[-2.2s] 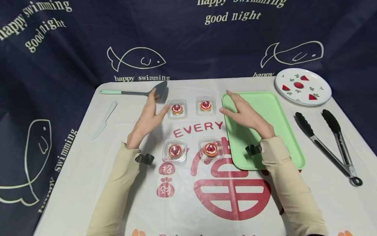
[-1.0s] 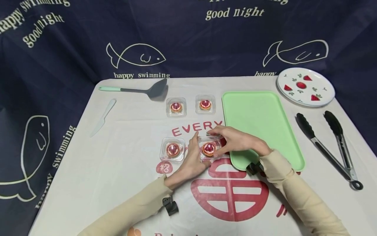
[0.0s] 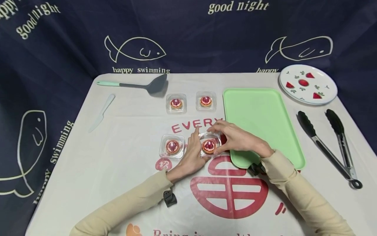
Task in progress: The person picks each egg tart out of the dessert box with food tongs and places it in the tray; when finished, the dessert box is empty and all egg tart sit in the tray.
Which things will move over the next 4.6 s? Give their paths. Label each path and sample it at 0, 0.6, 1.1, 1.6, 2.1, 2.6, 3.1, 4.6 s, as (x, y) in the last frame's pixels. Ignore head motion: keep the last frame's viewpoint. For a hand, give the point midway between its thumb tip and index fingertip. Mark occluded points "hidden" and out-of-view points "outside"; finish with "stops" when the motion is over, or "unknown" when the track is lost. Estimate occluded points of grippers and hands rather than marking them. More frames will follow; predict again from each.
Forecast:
clear plastic hinged dessert box: (209, 145) (210, 145) (210, 144) (212, 143) (212, 143) (210, 147) (210, 156) (211, 166)
left hand: (208, 142) (208, 142) (209, 143) (211, 144) (208, 139) (211, 143) (209, 157) (200, 157)
right hand: (214, 143) (214, 144) (215, 145) (215, 144) (220, 137) (218, 145) (217, 159) (208, 153)

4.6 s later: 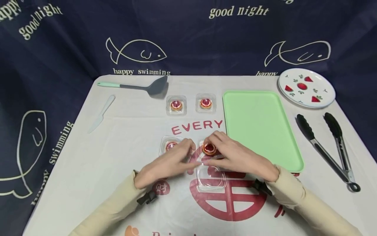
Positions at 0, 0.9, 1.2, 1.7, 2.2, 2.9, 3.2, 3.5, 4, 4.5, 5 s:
clear plastic hinged dessert box: (171, 146) (171, 146) (172, 148) (174, 146) (175, 143) (175, 143) (175, 143) (175, 142) (175, 139) (175, 140) (174, 148)
left hand: (200, 158) (169, 133) (165, 144) (175, 146) (176, 143) (175, 142) (175, 144) (175, 144) (174, 135) (172, 130) (173, 148)
right hand: (208, 155) (181, 142) (179, 146) (179, 146) (183, 146) (182, 145) (182, 145) (183, 144) (186, 128) (186, 134) (180, 151)

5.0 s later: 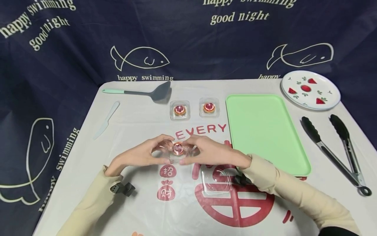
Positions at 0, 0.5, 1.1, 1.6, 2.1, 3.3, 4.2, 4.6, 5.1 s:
clear plastic hinged dessert box: (178, 152) (178, 165) (178, 167) stops
left hand: (176, 152) (180, 173) (180, 178) (184, 165) (198, 110) (209, 106) (210, 103) (211, 101) (211, 100)
right hand: (184, 155) (183, 171) (186, 180) (193, 149) (216, 104) (217, 107) (218, 105) (217, 99) (219, 102)

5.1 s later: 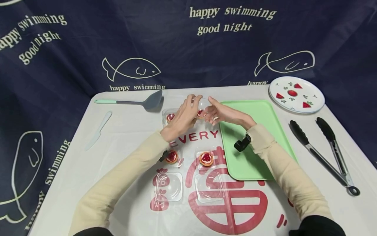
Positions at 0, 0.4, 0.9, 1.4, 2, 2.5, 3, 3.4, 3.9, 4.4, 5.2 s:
clear plastic hinged dessert box: (203, 110) (202, 113) (203, 121) (202, 126) stops
left hand: (201, 106) (200, 109) (201, 126) (200, 133) (198, 136) (186, 123) (169, 117) (169, 117) (172, 118) stops
right hand: (209, 108) (210, 111) (211, 124) (211, 133) (214, 134) (203, 118) (184, 110) (178, 111) (177, 117) stops

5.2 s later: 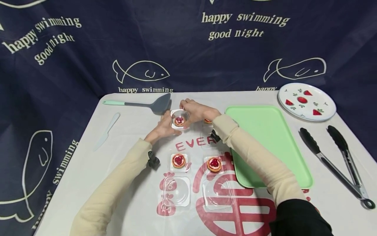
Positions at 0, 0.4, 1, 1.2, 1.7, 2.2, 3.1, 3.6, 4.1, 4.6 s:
clear plastic hinged dessert box: (180, 119) (179, 117) (180, 117) (180, 117) (179, 124) (180, 132) stops
left hand: (182, 123) (176, 119) (178, 116) (177, 116) (177, 123) (179, 136) (178, 136) (188, 134) (211, 156) (214, 162)
right hand: (186, 120) (188, 116) (189, 111) (189, 112) (187, 121) (189, 135) (188, 136) (208, 124) (268, 112) (339, 122)

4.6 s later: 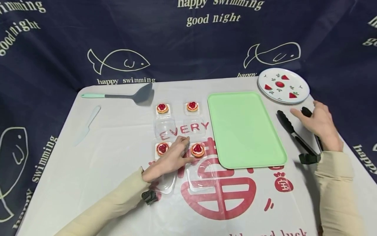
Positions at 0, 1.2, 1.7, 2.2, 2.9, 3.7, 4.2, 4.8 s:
black and steel food tongs: (306, 136) (316, 125) (258, 104) (232, 131) (226, 134) (223, 137) (236, 120) (251, 102)
egg tart with red berry topping: (197, 150) (197, 150) (197, 150) (197, 150) (197, 150) (197, 150) (206, 129) (225, 104)
left hand: (197, 149) (197, 154) (197, 153) (197, 153) (197, 154) (197, 153) (196, 157) (197, 157)
right hand: (311, 104) (321, 124) (268, 107) (235, 133) (229, 139) (226, 142) (240, 126) (255, 107)

